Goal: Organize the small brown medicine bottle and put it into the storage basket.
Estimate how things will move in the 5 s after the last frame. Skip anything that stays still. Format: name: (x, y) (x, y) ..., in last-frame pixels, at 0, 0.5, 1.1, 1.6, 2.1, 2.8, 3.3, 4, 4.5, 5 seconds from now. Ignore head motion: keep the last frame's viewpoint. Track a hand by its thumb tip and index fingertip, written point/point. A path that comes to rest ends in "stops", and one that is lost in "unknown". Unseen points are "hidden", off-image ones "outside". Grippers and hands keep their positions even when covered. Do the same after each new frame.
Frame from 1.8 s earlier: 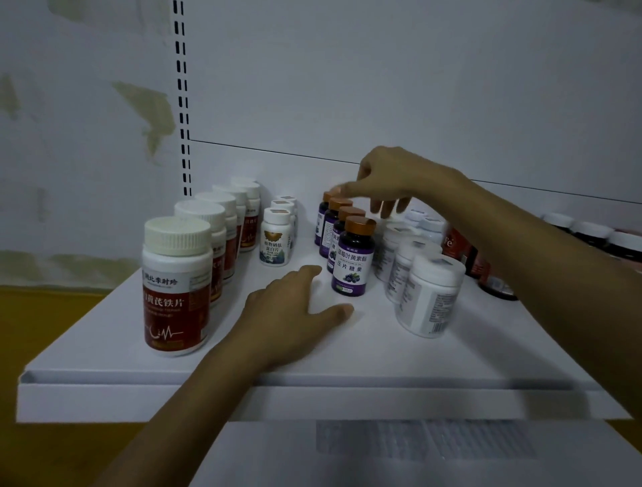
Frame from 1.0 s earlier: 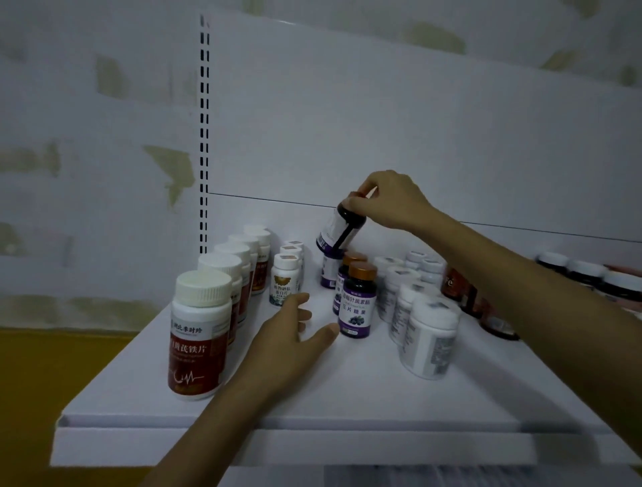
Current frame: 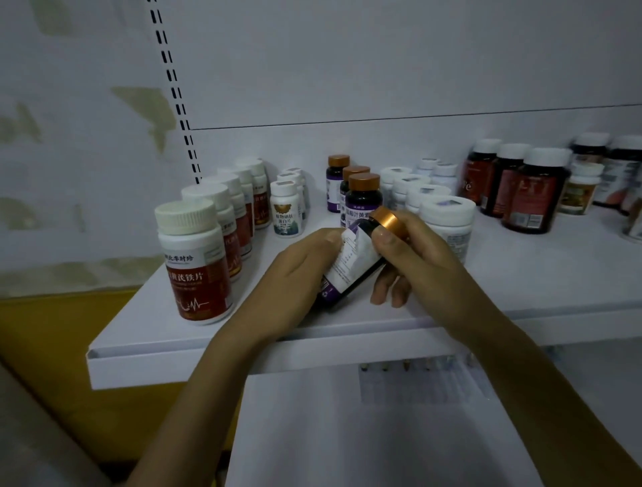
small brown bottle with orange cap and purple label: (356, 256) (361, 260) outside hidden hidden hidden hidden outside outside outside
left hand: (341, 230)/(362, 246) (358, 258)/(375, 247) outside unknown
right hand: (379, 233)/(363, 222) (377, 246)/(378, 229) outside unknown

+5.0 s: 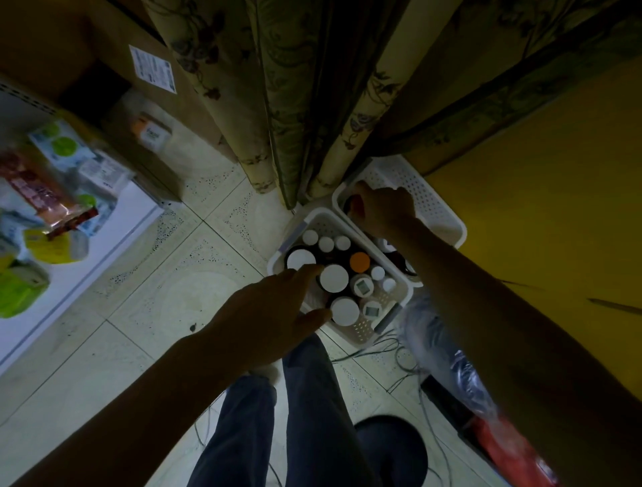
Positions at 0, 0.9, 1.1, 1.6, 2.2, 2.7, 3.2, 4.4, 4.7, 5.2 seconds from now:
left hand: (320, 306)/(322, 261) (312, 377)/(309, 306) (260, 414)/(243, 336) unknown
right hand: (352, 206)/(359, 183) (389, 235)/(400, 207) (324, 275)/(340, 235) unknown

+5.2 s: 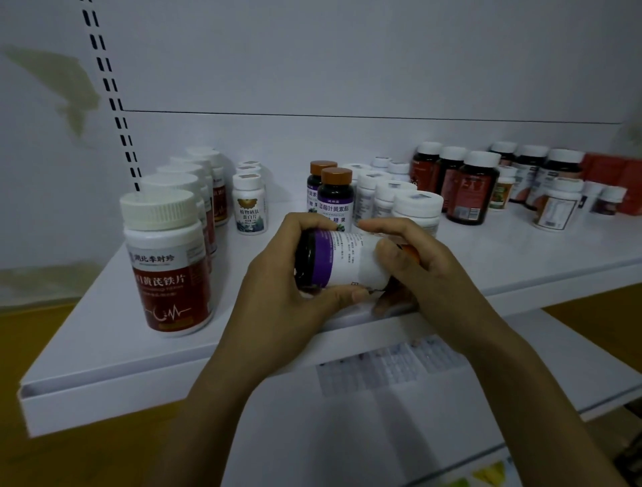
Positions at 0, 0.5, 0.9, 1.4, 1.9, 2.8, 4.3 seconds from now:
small brown bottle with orange cap and purple label: (353, 261) (357, 271) (513, 286) hidden hidden outside outside
left hand: (377, 293)/(344, 227) (371, 301)/(346, 241) (540, 320)/(514, 246) unknown
right hand: (383, 248)/(362, 223) (345, 290)/(354, 236) (536, 276)/(554, 237) unknown

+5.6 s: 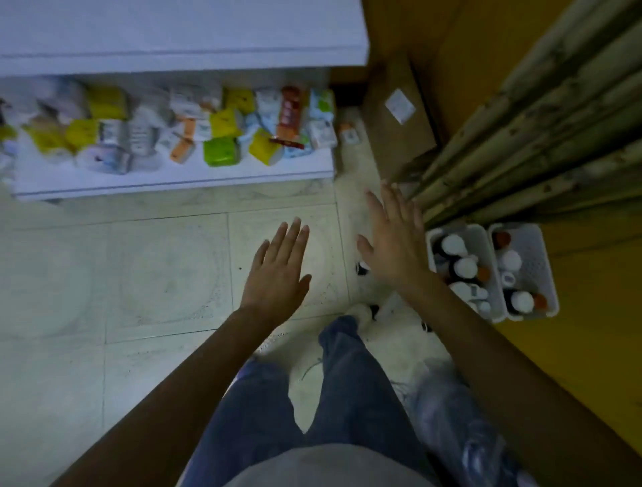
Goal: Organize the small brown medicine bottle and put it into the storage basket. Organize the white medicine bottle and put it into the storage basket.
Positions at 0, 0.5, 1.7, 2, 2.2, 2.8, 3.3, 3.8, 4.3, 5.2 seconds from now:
left hand: (311, 270)/(302, 221) outside unknown
right hand: (359, 230)/(373, 184) outside unknown

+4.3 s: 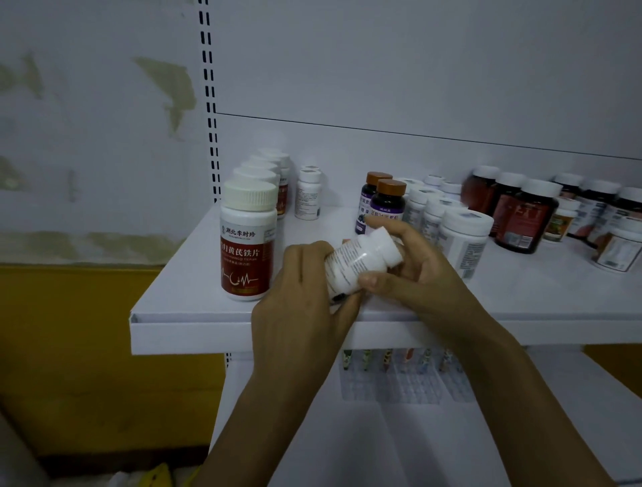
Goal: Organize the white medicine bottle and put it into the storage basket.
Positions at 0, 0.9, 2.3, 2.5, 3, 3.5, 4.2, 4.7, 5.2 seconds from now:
small white medicine bottle with gold and blue label: (361, 263) (366, 262) (316, 201) stops
small white medicine bottle with gold and blue label: (308, 195) (308, 195) (308, 195) (303, 190) (379, 204) (382, 262) (383, 270) (382, 276) (383, 270)
left hand: (367, 284)/(330, 255) (375, 293)/(341, 268) (360, 287)/(342, 300) (360, 291)/(342, 305) (398, 283)/(326, 208) (382, 285)/(336, 247) (394, 284)/(343, 241) (400, 292)/(347, 258) (398, 286)/(343, 274)
right hand: (357, 282)/(361, 224) (355, 276)/(371, 219) (295, 170)/(314, 164) (304, 173)/(315, 164) (403, 204)/(418, 196) (373, 266)/(391, 220) (386, 277)/(387, 234) (383, 284)/(388, 244) (399, 263)/(402, 223)

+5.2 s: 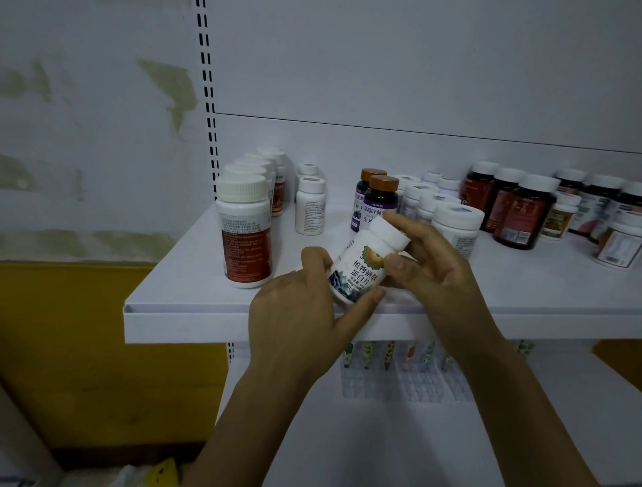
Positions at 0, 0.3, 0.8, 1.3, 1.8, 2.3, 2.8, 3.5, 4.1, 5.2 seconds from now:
small white medicine bottle with gold and blue label: (366, 261) (366, 258) (345, 241) (313, 211) stops
small white medicine bottle with gold and blue label: (308, 174) (308, 174) (308, 174) (308, 174) (308, 174) (306, 167) (336, 185) (378, 256) (371, 263) outside
left hand: (382, 278)/(330, 267) (373, 279)/(333, 277) (365, 277)/(327, 248) (356, 277)/(333, 293) (353, 268)/(325, 297) (354, 266)/(323, 295) (357, 274)/(322, 296) (380, 267)/(338, 264) (370, 268)/(332, 253) outside
right hand: (383, 254)/(387, 216) (387, 262)/(388, 219) (331, 240)/(332, 202) (299, 214)/(319, 174) (306, 154)/(318, 152) (306, 159)/(309, 155) (356, 186)/(369, 164) (379, 242)/(381, 240) (384, 241)/(379, 248) outside

